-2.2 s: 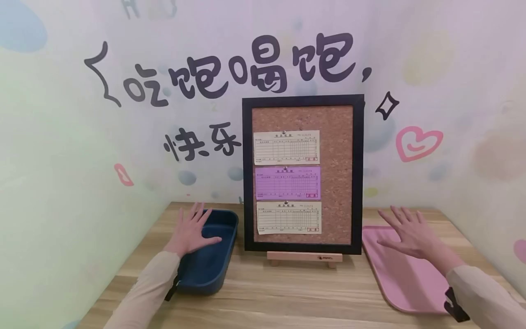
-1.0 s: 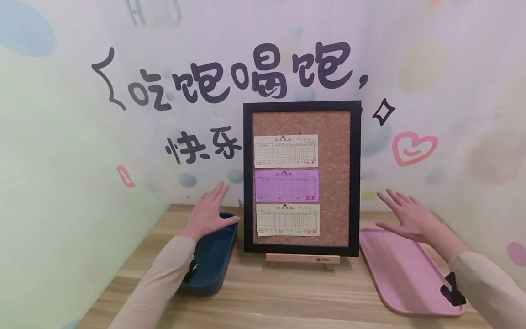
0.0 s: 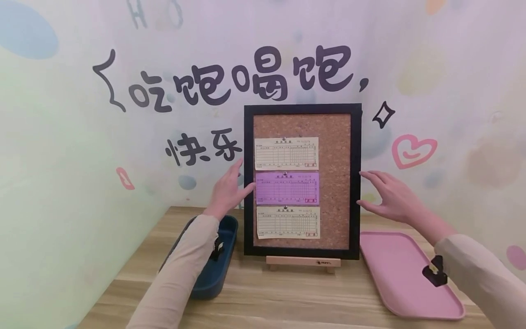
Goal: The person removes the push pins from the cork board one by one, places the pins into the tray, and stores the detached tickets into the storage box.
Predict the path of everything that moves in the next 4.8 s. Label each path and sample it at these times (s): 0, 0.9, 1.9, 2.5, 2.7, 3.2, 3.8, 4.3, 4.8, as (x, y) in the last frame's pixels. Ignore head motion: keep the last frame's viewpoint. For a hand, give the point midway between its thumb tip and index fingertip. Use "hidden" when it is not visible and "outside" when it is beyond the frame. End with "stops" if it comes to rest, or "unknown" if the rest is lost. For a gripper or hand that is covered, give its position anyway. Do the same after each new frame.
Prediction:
left hand: (248, 170) (249, 157) stops
right hand: (359, 189) (332, 168) (305, 155) (298, 144) (297, 144) (293, 140) (290, 139) (284, 140) (285, 139)

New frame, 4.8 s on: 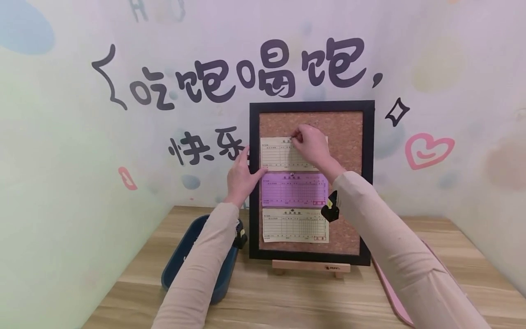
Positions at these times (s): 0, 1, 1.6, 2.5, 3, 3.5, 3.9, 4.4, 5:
small metal push pin: (292, 137) (291, 138) (294, 136) (296, 142) (303, 151) (305, 154) stops
left hand: (257, 157) (257, 157) (258, 157) (258, 157) (257, 156) (263, 144) (268, 144) (267, 146) (262, 145)
right hand: (292, 138) (292, 139) (292, 138) (297, 145) (304, 151) (306, 155) stops

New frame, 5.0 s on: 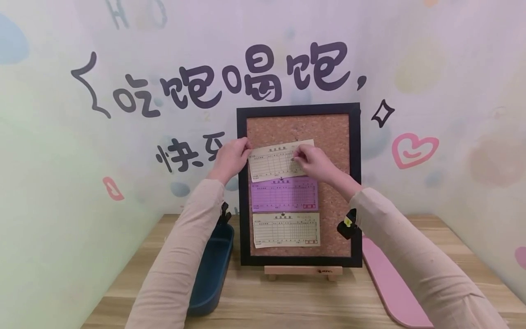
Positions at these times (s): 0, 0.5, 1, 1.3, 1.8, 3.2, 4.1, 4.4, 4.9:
cream paper ticket: (282, 161) (281, 159) (267, 152) (257, 152) (245, 160) (198, 211) (198, 247) (203, 252) (207, 269)
small metal push pin: (293, 159) (297, 162) (312, 163) (320, 168) (335, 182) (367, 227) (379, 254) (383, 262) (390, 273)
left hand: (250, 149) (249, 148) (231, 150) (222, 154) (208, 166) (167, 233) (172, 266) (177, 268) (186, 276)
right hand: (293, 159) (299, 162) (312, 165) (320, 171) (335, 184) (366, 228) (380, 254) (384, 262) (392, 273)

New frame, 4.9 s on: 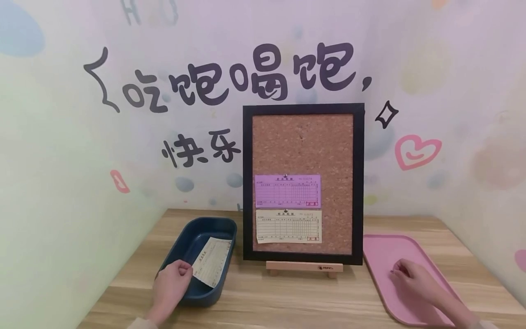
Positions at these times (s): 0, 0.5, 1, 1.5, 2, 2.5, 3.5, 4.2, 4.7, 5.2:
left hand: (189, 269) (194, 274) (192, 274) (197, 264) (213, 238) (227, 214) (245, 191) (252, 189) stops
right hand: (392, 272) (391, 277) (391, 277) (393, 276) (393, 268) (388, 251) (350, 197) (309, 182) (300, 180) (293, 177)

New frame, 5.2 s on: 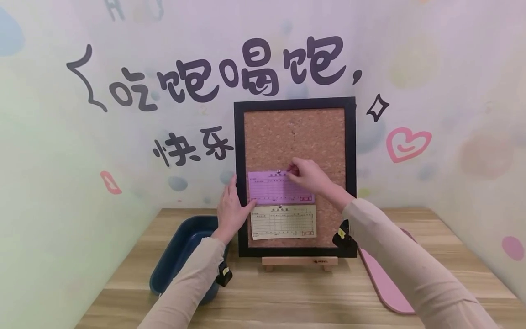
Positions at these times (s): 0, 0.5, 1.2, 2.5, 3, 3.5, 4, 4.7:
small metal push pin: (279, 171) (279, 171) (279, 171) (280, 171) (282, 173) (292, 181) (301, 186) (301, 188)
left hand: (245, 187) (245, 187) (246, 188) (246, 188) (246, 187) (245, 188) (246, 188) (256, 182)
right hand: (286, 173) (282, 173) (279, 172) (279, 173) (281, 176) (293, 184) (301, 190) (300, 191)

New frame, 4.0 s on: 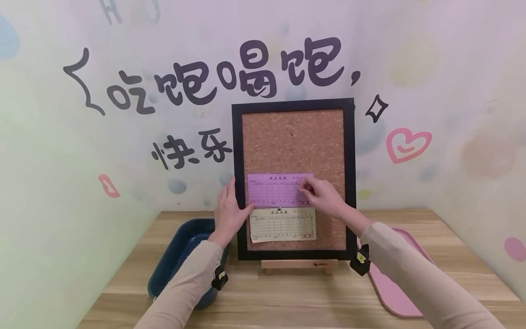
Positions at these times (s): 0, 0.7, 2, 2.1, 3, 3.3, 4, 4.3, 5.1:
purple paper ticket: (281, 190) (281, 190) (279, 191) (278, 188) (251, 175) (241, 182) (211, 205) (203, 215) (191, 259)
small metal push pin: (300, 188) (300, 190) (299, 191) (299, 191) (323, 193) (331, 197) (351, 211) (361, 216) (383, 249)
left hand: (244, 190) (254, 184) (252, 183) (252, 182) (223, 187) (213, 196) (184, 220) (178, 232) (173, 262)
right hand: (300, 192) (299, 193) (299, 194) (299, 194) (321, 196) (331, 202) (352, 214) (361, 219) (382, 249)

